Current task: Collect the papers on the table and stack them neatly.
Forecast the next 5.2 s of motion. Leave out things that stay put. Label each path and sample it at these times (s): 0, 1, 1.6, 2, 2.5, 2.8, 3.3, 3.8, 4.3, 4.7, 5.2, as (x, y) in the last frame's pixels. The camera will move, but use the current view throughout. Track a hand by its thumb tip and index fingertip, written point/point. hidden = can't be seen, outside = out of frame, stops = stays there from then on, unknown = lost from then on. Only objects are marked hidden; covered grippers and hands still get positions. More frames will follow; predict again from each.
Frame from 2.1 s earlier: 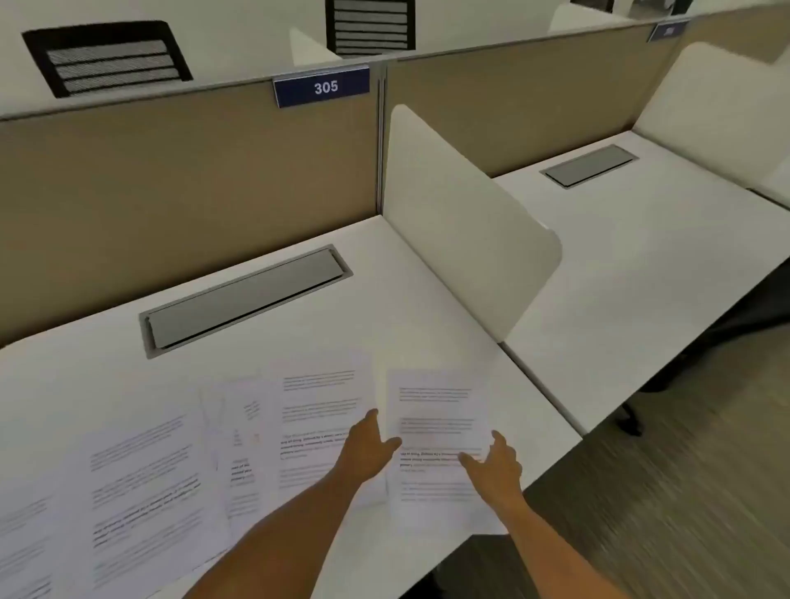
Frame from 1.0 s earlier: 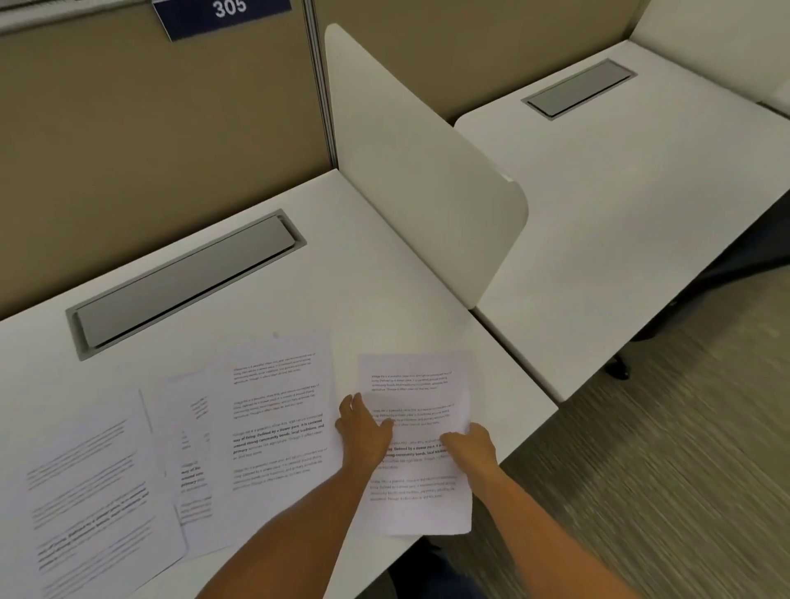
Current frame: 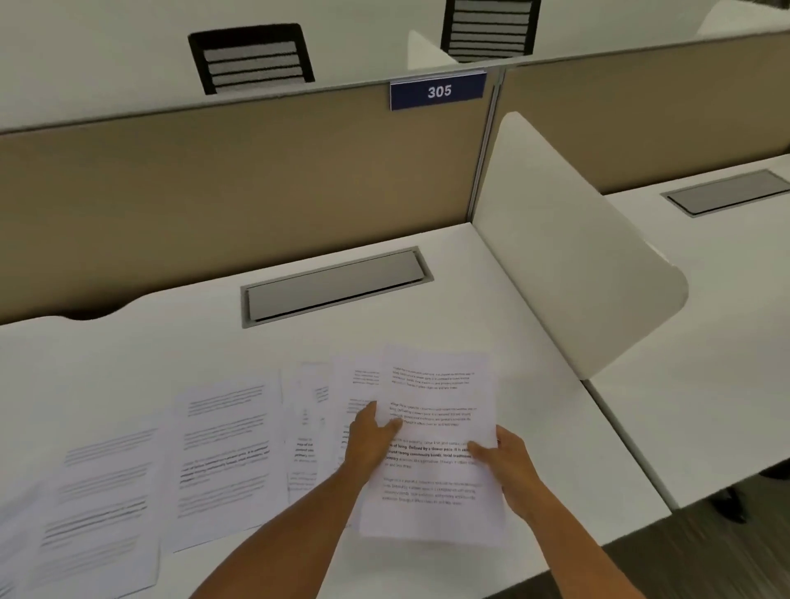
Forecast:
stack of printed white papers: (433, 445) (384, 431) (383, 431) (382, 436) (347, 444) (342, 440) (349, 428) (342, 435) (343, 451) (353, 434) (346, 424)
left hand: (400, 417)/(385, 402) (350, 418)/(332, 402) (353, 417)/(332, 406) (351, 428)/(343, 414) (321, 437)/(310, 425) (319, 424)/(312, 420) (324, 408)/(298, 397) (327, 406)/(293, 393) (325, 415)/(323, 412) (321, 408)/(322, 399) (319, 432)/(315, 415)
right hand: (466, 449)/(463, 431) (408, 429)/(431, 415) (412, 422)/(424, 410) (416, 427)/(412, 416) (376, 433)/(374, 413) (368, 428)/(373, 404) (374, 419)/(398, 400) (366, 415)/(395, 400) (380, 429)/(387, 430) (390, 421)/(398, 408) (382, 412)/(381, 398)

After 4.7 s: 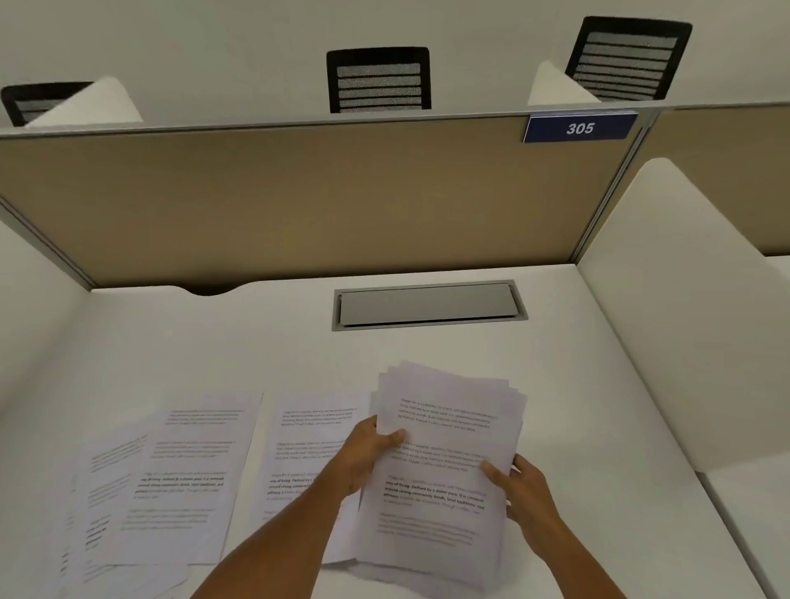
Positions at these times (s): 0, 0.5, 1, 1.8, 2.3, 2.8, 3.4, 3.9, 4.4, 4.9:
stack of printed white papers: (439, 472) (438, 460) (336, 476) (316, 490) (315, 497) (284, 526) (183, 514) (174, 500) (178, 493) (145, 501)
left hand: (410, 435)/(409, 424) (408, 462)/(401, 441) (307, 468)/(303, 447) (276, 480)/(268, 464) (274, 499)/(278, 494) (246, 519)/(244, 503) (139, 504)/(139, 487) (140, 486)/(140, 475) (139, 482)/(132, 477) (114, 493)/(113, 479)
right hand: (479, 468)/(486, 454) (475, 458)/(475, 442) (370, 481)/(357, 464) (342, 486)/(361, 469) (352, 502)/(344, 499) (318, 516)/(312, 500) (222, 506)/(214, 488) (203, 488)/(224, 458) (204, 476)/(236, 446) (178, 476)/(169, 475)

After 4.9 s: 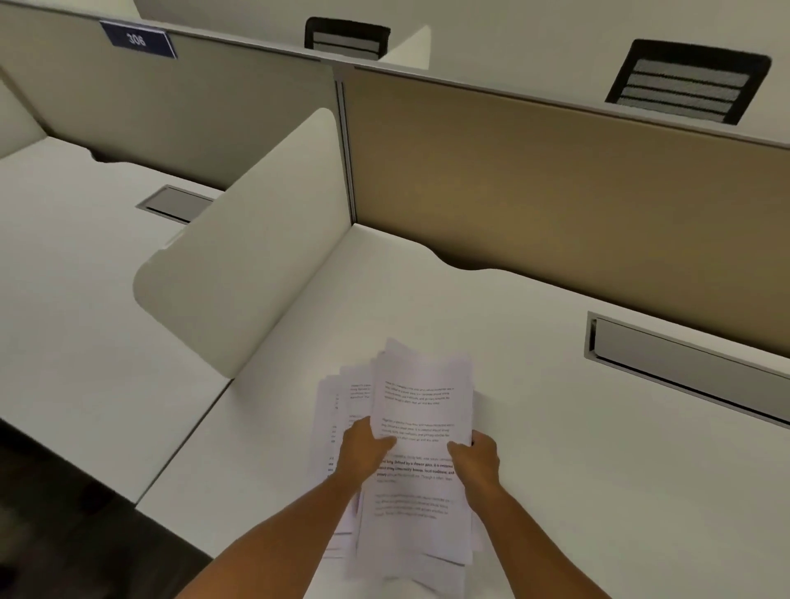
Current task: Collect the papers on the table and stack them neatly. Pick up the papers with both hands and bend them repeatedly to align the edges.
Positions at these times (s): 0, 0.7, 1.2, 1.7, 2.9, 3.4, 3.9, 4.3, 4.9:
stack of printed white papers: (420, 459) (366, 458) (374, 455) (371, 455) (468, 429) (523, 470) (510, 470) (516, 476) (531, 482)
left hand: (396, 439)/(388, 421) (342, 436)/(340, 423) (340, 439)/(331, 429) (343, 430)/(314, 417) (430, 425)/(422, 392) (473, 459)/(458, 424) (478, 463)/(462, 426) (476, 470)/(470, 444) (494, 469)/(480, 437)
right hand: (454, 453)/(444, 446) (400, 436)/(391, 436) (403, 436)/(428, 420) (406, 432)/(436, 416) (517, 439)/(524, 429) (568, 491)/(582, 474) (555, 485)/(563, 459) (559, 493)/(563, 478) (575, 484)/(582, 469)

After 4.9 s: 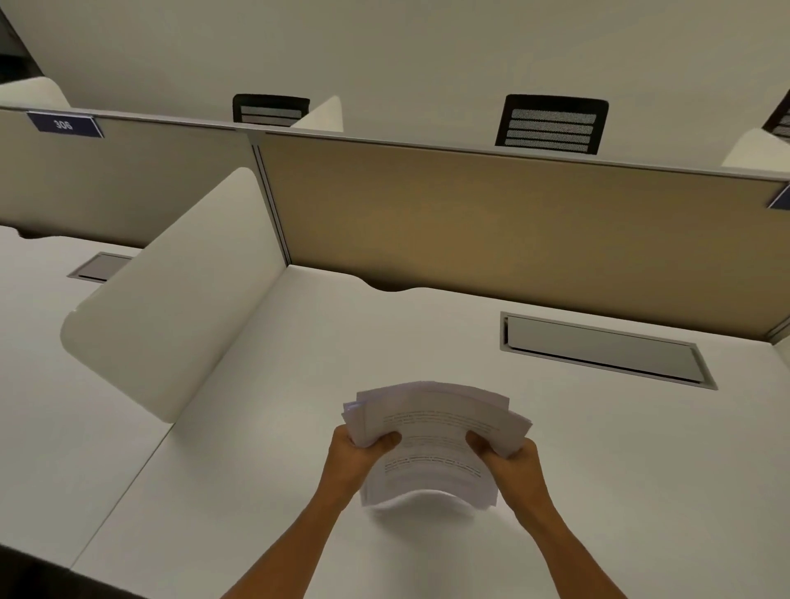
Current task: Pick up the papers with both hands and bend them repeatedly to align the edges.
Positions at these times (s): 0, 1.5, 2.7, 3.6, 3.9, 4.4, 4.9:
stack of printed white papers: (433, 442) (443, 462) (445, 446) (458, 450) (449, 454) (452, 458) (455, 462)
left hand: (401, 437)/(391, 415) (419, 454)/(413, 437) (398, 414)/(374, 366) (398, 427)/(393, 423) (395, 447)/(385, 435) (395, 450)/(398, 436) (393, 454)/(398, 443)
right hand: (468, 436)/(470, 422) (468, 455)/(470, 442) (485, 448)/(482, 453) (539, 450)/(532, 436) (513, 462)/(507, 452) (518, 468)/(511, 455) (522, 475)/(519, 460)

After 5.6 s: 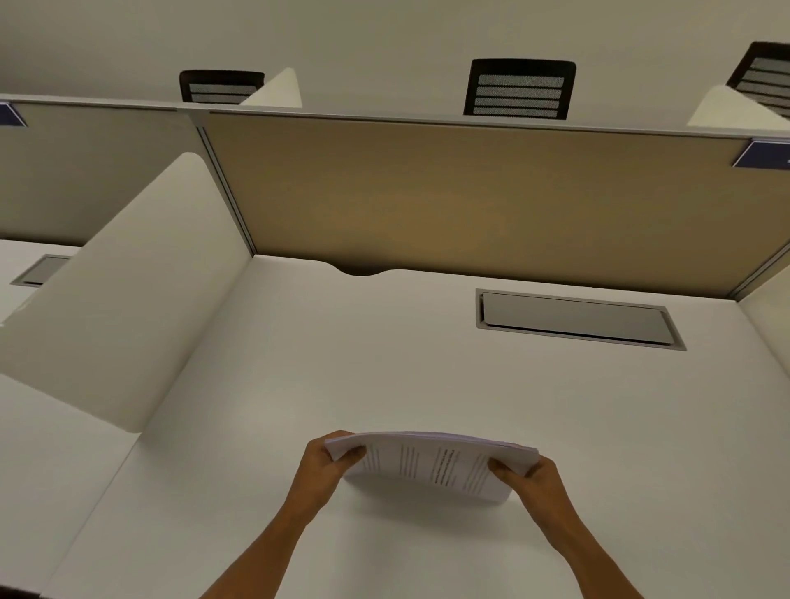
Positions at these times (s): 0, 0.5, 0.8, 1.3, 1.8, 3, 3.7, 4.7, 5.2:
stack of printed white papers: (430, 463) (432, 465) (433, 461) (434, 457) (439, 465) (440, 443) (444, 438) (450, 439) (440, 440)
left hand: (361, 448)/(368, 440) (364, 457)/(371, 448) (362, 448)/(368, 435) (364, 450)/(370, 442) (361, 437)/(362, 431) (401, 413)/(406, 415) (409, 430)/(409, 412) (410, 438)/(411, 419) (407, 443)/(407, 431)
right hand: (491, 463)/(489, 448) (491, 469)/(487, 450) (496, 460)/(492, 446) (497, 461)/(492, 444) (493, 451)/(493, 459) (482, 427)/(478, 428) (487, 429)/(478, 428) (490, 439)/(480, 434) (481, 444)/(470, 440)

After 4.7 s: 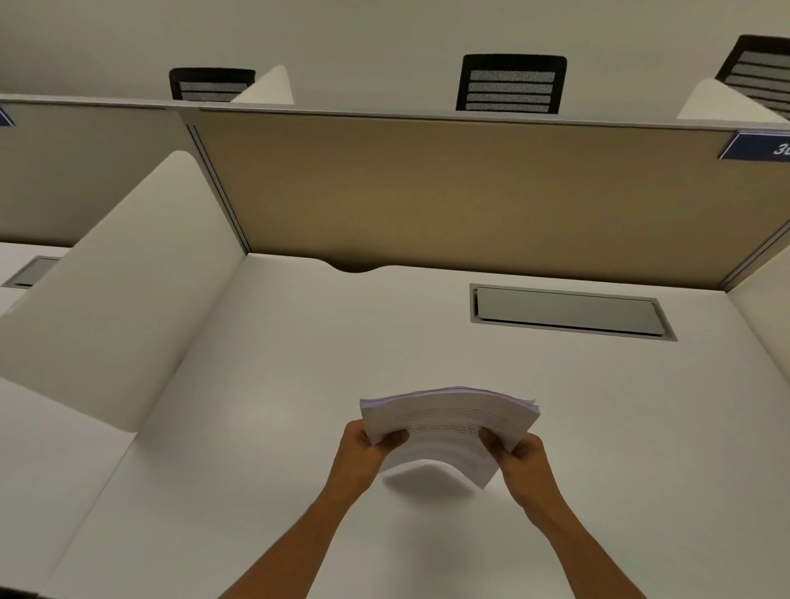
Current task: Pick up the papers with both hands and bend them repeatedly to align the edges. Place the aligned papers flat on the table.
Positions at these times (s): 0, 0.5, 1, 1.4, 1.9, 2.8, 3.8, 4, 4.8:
stack of printed white papers: (444, 431) (435, 432) (446, 437) (441, 443) (427, 446) (422, 445) (441, 456) (438, 451) (396, 397)
left hand: (404, 431)/(406, 412) (401, 436)/(402, 423) (421, 405)/(424, 352) (390, 411)/(405, 402) (372, 425)/(374, 415) (358, 447)/(361, 427) (358, 434)/(353, 433) (378, 433)/(380, 431) (352, 420)/(355, 410)
right hand: (484, 430)/(473, 425) (474, 435)/(464, 432) (467, 412)/(453, 414) (509, 429)/(497, 435) (507, 441)/(495, 429) (493, 451)/(484, 441) (497, 407)/(488, 415) (484, 391)/(478, 395) (440, 415)/(434, 403)

